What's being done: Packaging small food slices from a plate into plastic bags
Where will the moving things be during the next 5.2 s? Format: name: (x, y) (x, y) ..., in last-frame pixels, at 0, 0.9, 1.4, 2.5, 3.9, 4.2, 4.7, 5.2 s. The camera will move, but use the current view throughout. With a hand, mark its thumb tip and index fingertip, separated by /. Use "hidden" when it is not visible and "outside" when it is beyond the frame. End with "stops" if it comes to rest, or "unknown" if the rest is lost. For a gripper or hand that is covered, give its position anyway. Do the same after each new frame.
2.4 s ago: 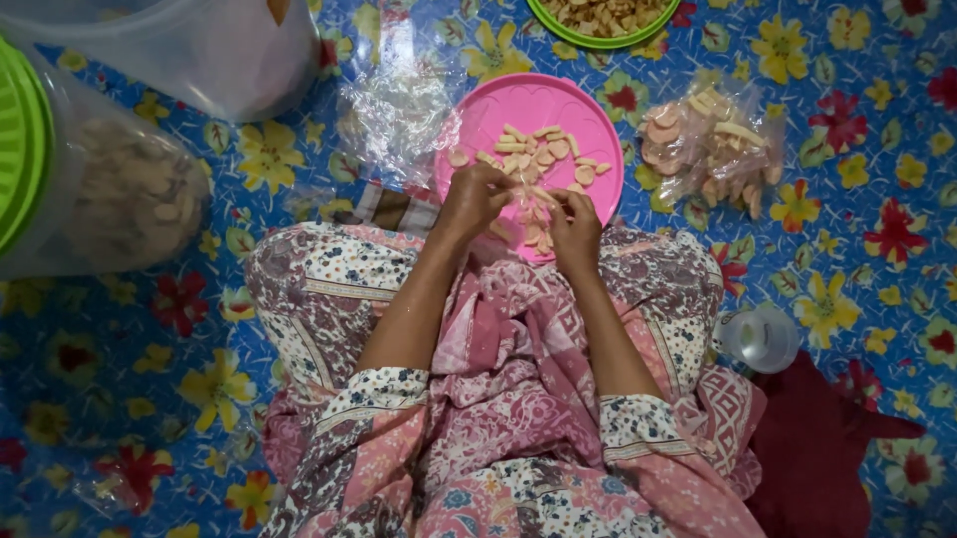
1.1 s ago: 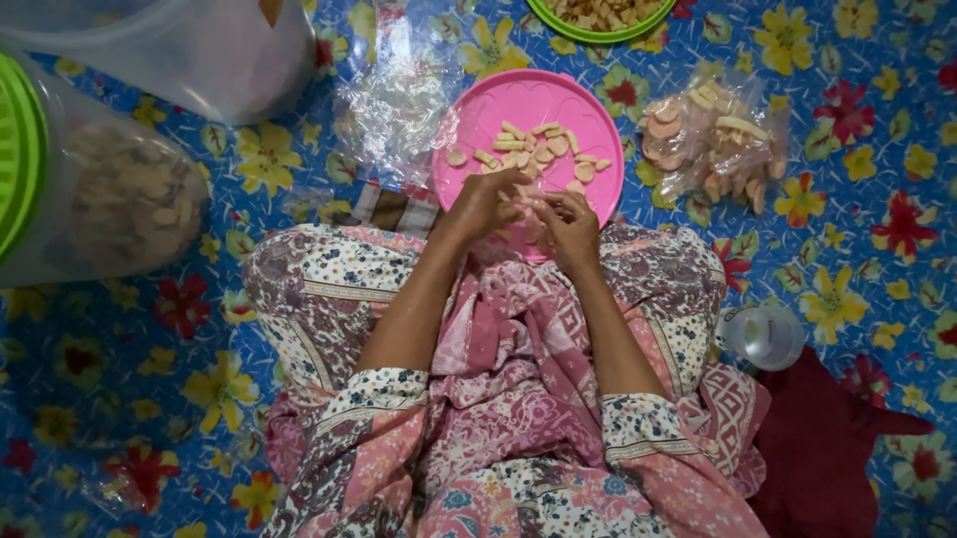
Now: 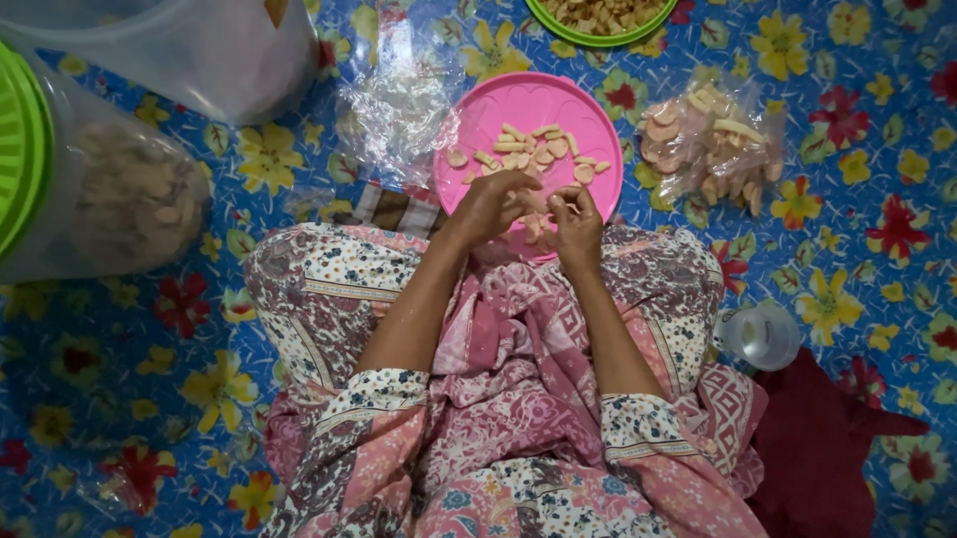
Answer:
small clear bag of food slices: (535, 212) (521, 177) (520, 175) (536, 194) (535, 211) (536, 213) (535, 208) (536, 204)
left hand: (533, 212)/(541, 188) (506, 173)/(515, 154) (509, 176)/(512, 148) (523, 191)/(527, 165) (527, 205)/(530, 161) (529, 206)/(531, 156) (524, 200)/(532, 157) (524, 191)/(531, 160)
right hand: (553, 195)/(557, 191) (537, 213)/(545, 198) (517, 231)/(515, 214) (548, 197)/(555, 186) (553, 200)/(557, 196) (545, 205)/(557, 199) (550, 197)/(558, 194) (548, 192)/(556, 189)

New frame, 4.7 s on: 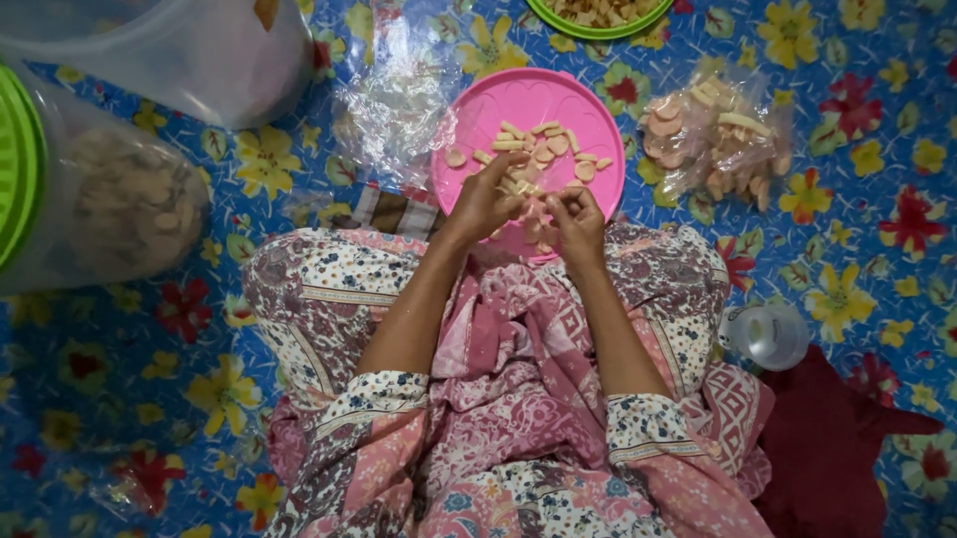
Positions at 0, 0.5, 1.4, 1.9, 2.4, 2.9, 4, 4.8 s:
small clear bag of food slices: (534, 211) (534, 207) (527, 223) (526, 225) (527, 221) (594, 148) (700, 131) (700, 131)
left hand: (522, 203)/(530, 159) (523, 193)/(529, 162) (525, 204)/(525, 198) (531, 204)/(528, 200) (525, 195)/(519, 199) (525, 163)/(522, 145) (411, 116)/(421, 110) (460, 166)/(442, 148)
right hand: (549, 199)/(557, 196) (547, 195)/(554, 192) (534, 211)/(545, 201) (534, 215)/(536, 210) (537, 214)/(539, 209) (618, 150)/(632, 134) (600, 204)/(609, 186) (589, 199)/(590, 187)

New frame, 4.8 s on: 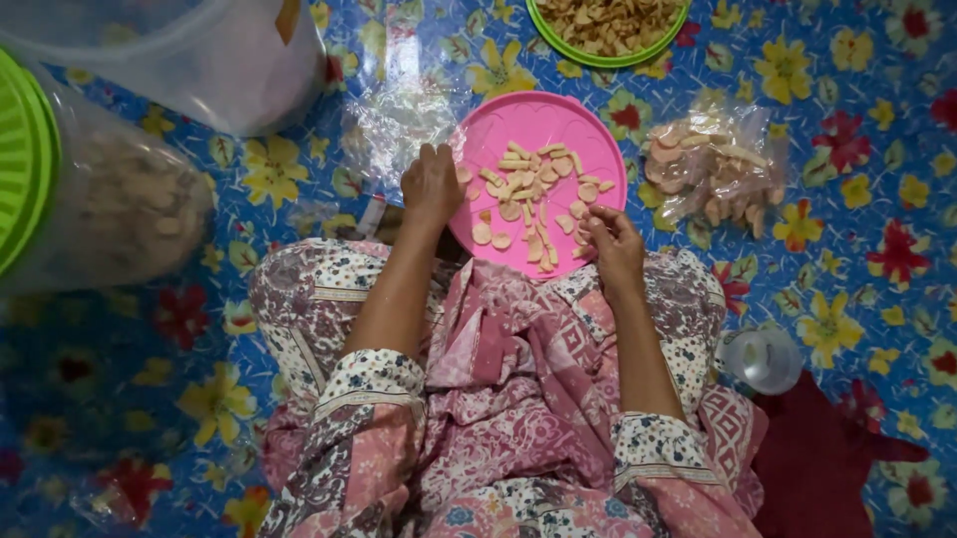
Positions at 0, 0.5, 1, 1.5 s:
left hand: (464, 181)/(447, 162) (430, 142)/(426, 135) (441, 158)/(434, 151) (452, 166)/(443, 159)

